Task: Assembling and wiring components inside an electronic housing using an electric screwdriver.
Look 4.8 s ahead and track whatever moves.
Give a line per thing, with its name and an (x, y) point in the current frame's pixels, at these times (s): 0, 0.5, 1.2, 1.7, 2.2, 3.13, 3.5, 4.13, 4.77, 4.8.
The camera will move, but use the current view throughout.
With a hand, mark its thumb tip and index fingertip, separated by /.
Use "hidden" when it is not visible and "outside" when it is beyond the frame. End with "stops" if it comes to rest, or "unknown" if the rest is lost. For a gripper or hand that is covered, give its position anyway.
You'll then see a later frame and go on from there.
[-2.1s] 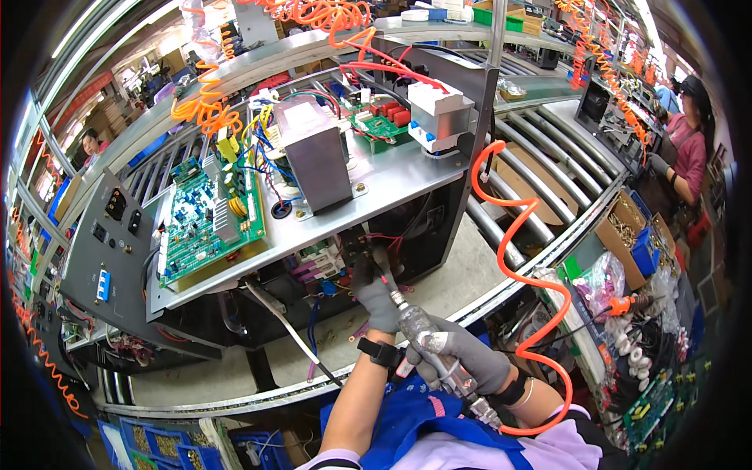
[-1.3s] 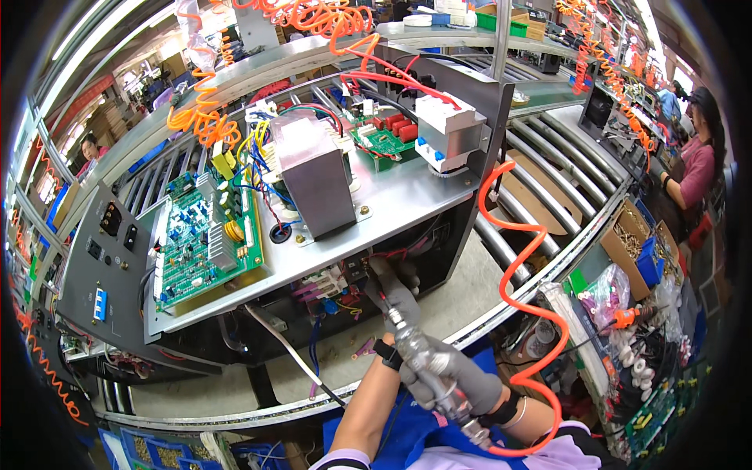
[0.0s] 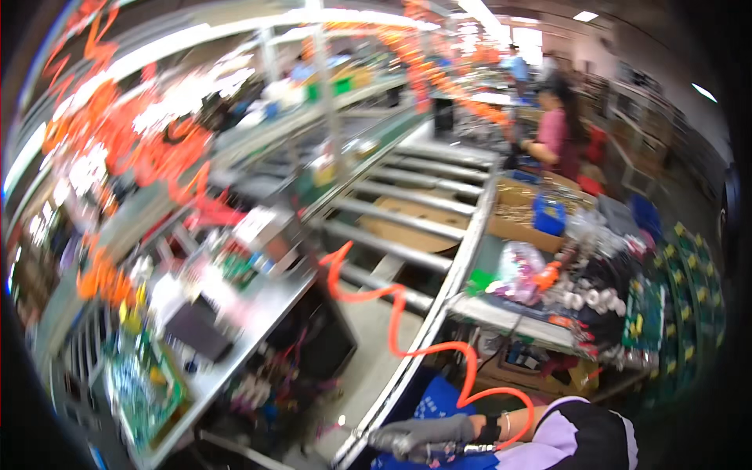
silver pneumatic screwdriver: (417, 446) (424, 445) (464, 430) (455, 424) (438, 417) (433, 414) (405, 417) (401, 417) (398, 411) (399, 411)
orange coiled air hose: (405, 352) (406, 352) (435, 345) (448, 335) (437, 341) (433, 343) (423, 342) (417, 341) stops
small brass screw: hidden hidden hidden (360, 404) (333, 379) (328, 369) (307, 371) (303, 374) hidden hidden
left hand: (307, 449)/(299, 446) (310, 439)/(313, 433) (359, 419)/(369, 418) (350, 398)/(364, 398) (309, 362)/(295, 362) (296, 368)/(296, 363) (293, 376)/(304, 368) (298, 378)/(311, 366) (297, 372)/(300, 368) (298, 372)/(301, 369)
right hand: (396, 450)/(374, 443) (404, 458)/(383, 451) (463, 435)/(435, 437) (466, 430)/(429, 424) (455, 426)/(414, 416) (453, 422)/(409, 412) (416, 424)/(383, 416) (401, 424)/(376, 417) (407, 416)/(379, 412) (408, 416)/(379, 412)

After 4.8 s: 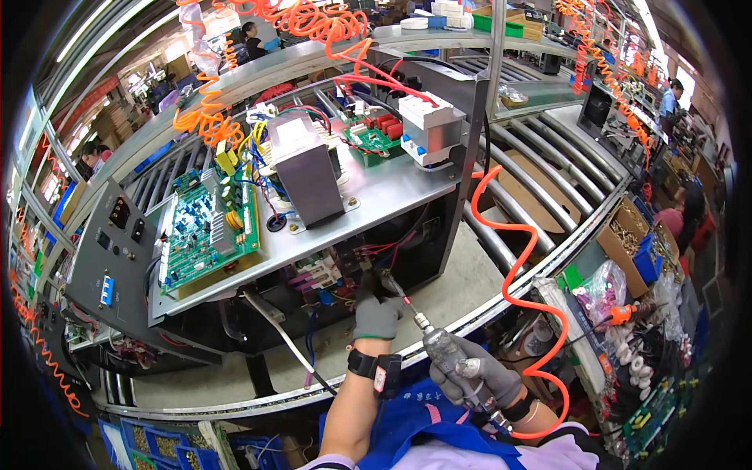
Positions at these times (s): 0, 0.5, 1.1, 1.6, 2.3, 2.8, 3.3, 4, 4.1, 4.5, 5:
silver pneumatic screwdriver: (454, 358) (458, 359) (452, 355) (445, 358) (428, 349) (440, 344) (405, 364) (435, 372) (457, 380) (478, 385) (487, 384)
orange coiled air hose: (510, 296) (512, 294) (511, 290) (510, 291) (500, 281) (506, 272) (480, 297) (494, 301) (504, 306) (510, 312) (512, 312)
left hand: (370, 276)/(374, 274) (368, 270)/(368, 262) (373, 273)/(373, 264) (385, 274)/(383, 265) (371, 268)/(367, 260) (365, 269)/(367, 263) (381, 303)/(381, 295) (379, 312)/(379, 300) (350, 338)/(350, 316) (251, 216)/(259, 200) (246, 214)/(242, 198)
right hand: (463, 368)/(432, 350) (467, 366)/(436, 349) (459, 361)/(429, 343) (454, 359)/(424, 349) (421, 343)/(402, 345) (439, 317)/(411, 338) (400, 356)/(382, 346) (434, 379)/(412, 358) (458, 391)/(435, 365) (484, 396)/(462, 371) (494, 390)/(471, 370)

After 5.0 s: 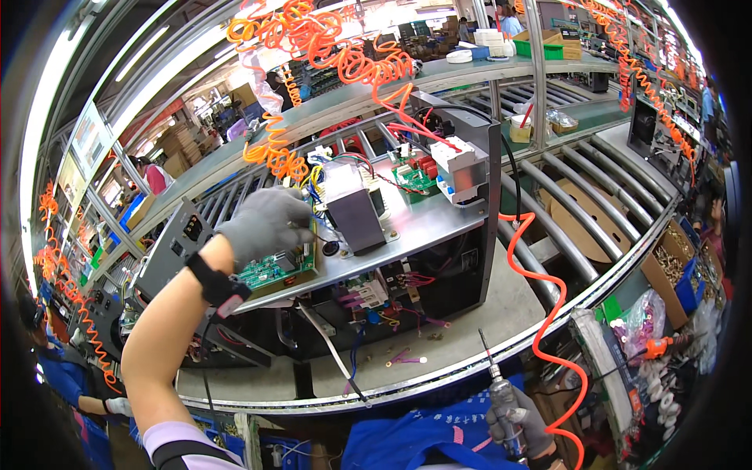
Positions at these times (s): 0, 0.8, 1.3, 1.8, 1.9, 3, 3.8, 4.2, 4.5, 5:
silver pneumatic screwdriver: (506, 409) (494, 409) (502, 408) (498, 408) (497, 405) (459, 421) (455, 426) (463, 430) (464, 423) (482, 413)
short purple jumper wire: (399, 354) (399, 354) (399, 354) (399, 354) (399, 354) (399, 354) (399, 354) (399, 354) (399, 355) (367, 393)
blue wire with connector: (317, 220) (310, 217) (312, 230) (304, 227) stops
small brass screw: hidden hidden hidden hidden hidden hidden (404, 363) (408, 377) (411, 356) (437, 334)
left hand: (304, 240)/(301, 227) (268, 193)/(271, 191) (302, 214)/(282, 216) (197, 218)/(184, 216) (215, 242)/(199, 222) (370, 369)/(362, 359) (396, 359)/(406, 362) (401, 371)/(411, 375) (395, 364)/(387, 361) (360, 405)/(356, 404)
right hand: (511, 415)/(496, 394) (503, 408)/(484, 395) (515, 407)/(494, 394) (509, 404)/(489, 392) (508, 402)/(488, 390) (457, 425)/(445, 413) (448, 437)/(439, 413) (472, 429)/(445, 427) (467, 428)/(447, 417) (490, 421)/(470, 400)

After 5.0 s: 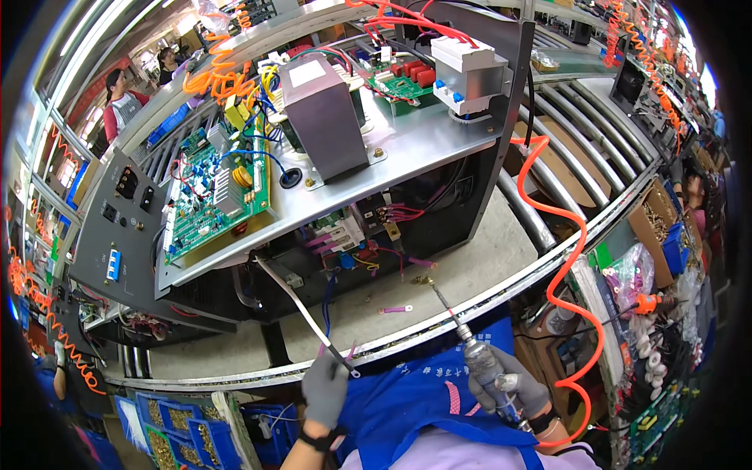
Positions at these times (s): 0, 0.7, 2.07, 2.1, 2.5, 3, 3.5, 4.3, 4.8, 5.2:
silver pneumatic screwdriver: (489, 372) (456, 347) (441, 326) (440, 325) (427, 334) (437, 338) (471, 373) (468, 383) (460, 388) (466, 392)
orange coiled air hose: (551, 291) (533, 272) (524, 263) (525, 263) (517, 267) (521, 269) (543, 286) (513, 288) (513, 288) (541, 295)
short purple jumper wire: (350, 354) (356, 234) hidden hidden hidden hidden hidden hidden hidden hidden
small brass screw: (429, 281) (390, 245) hidden hidden hidden hidden hidden hidden hidden hidden
left hand: (344, 366)/(339, 365) (343, 251)/(343, 238) (338, 256)/(346, 233) (338, 256)/(346, 233) (336, 253)/(344, 233) (334, 259)/(334, 242) (314, 322)/(310, 326) (300, 318)/(301, 315) (352, 314)/(363, 311) (374, 315)/(387, 309)
right hand: (502, 384)/(471, 357) (463, 359)/(432, 320) (456, 322)/(419, 313) (453, 324)/(418, 313) (425, 328)/(403, 314) (444, 336)/(416, 318) (474, 377)/(450, 354) (470, 382)/(437, 361) (456, 393)/(429, 371) (462, 405)/(439, 378)

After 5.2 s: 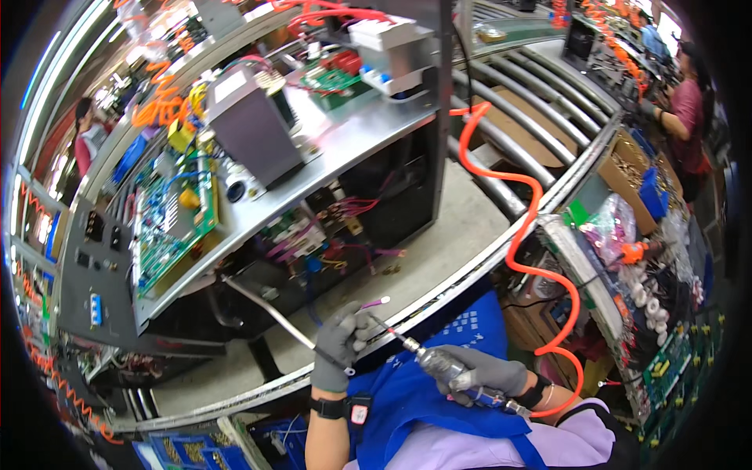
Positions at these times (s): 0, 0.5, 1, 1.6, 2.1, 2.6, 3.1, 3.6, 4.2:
silver pneumatic screwdriver: (456, 376) (454, 380) (465, 381) (474, 361) (468, 360) (463, 362) (465, 359) (468, 345) (423, 359)
orange coiled air hose: (512, 263) (513, 258) (520, 258) (520, 263) (514, 264) (511, 266) (509, 267) (507, 268) (490, 254)
short purple jumper wire: (375, 303) (375, 303) (375, 303) (373, 306) (375, 300) (376, 298) (380, 286) (388, 271) (369, 249)
small brass screw: (368, 314) (363, 332) (373, 337) (389, 286) (390, 289) (383, 293) (383, 280) (392, 262) hidden
left hand: (348, 315)/(361, 306) (352, 319)/(365, 327) (366, 328)/(378, 335) (368, 311)/(363, 305) (371, 309)/(366, 303) (381, 306)/(374, 302) (382, 295)/(377, 287) (391, 285)/(388, 267) (371, 243)/(373, 237)
right hand: (453, 390)/(426, 366) (458, 389)/(431, 378) (471, 391)/(440, 381) (481, 373)/(451, 347) (469, 372)/(445, 348) (461, 376)/(438, 350) (461, 376)/(440, 339) (462, 376)/(447, 321) (429, 401)/(401, 329)

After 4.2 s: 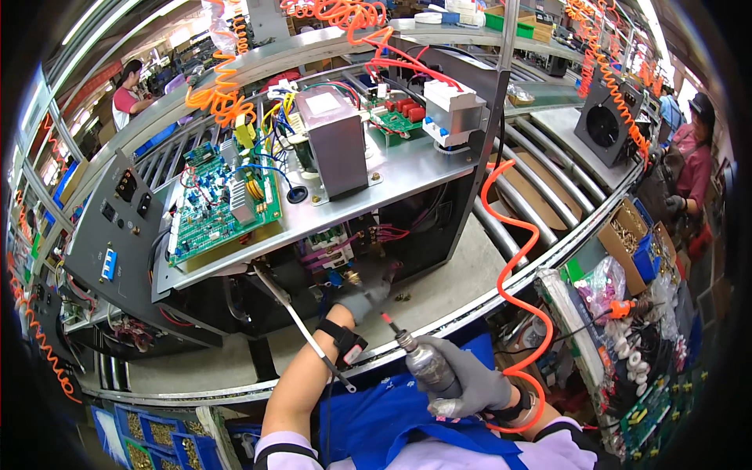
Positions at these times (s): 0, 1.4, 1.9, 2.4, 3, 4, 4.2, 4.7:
silver pneumatic screwdriver: (431, 371) (416, 354) (422, 337) (432, 333) (430, 330) (413, 334) (413, 336) (482, 341)
orange coiled air hose: (502, 288) (487, 286) (489, 279) (496, 273) (497, 275) (489, 278) (490, 278) (502, 280)
left hand: (392, 269)/(393, 265) (373, 252)/(378, 252) (370, 257)/(371, 255) (356, 256)/(361, 252) (348, 252)/(361, 259) (353, 266)/(371, 250) (348, 255)/(374, 250) (308, 337)/(317, 335)
right hand: (432, 409)/(415, 344) (404, 373)/(398, 329) (412, 348)/(401, 318) (439, 316)/(405, 322) (439, 318)/(410, 325) (410, 333)/(391, 330) (410, 334)/(391, 329) (464, 343)/(460, 321)

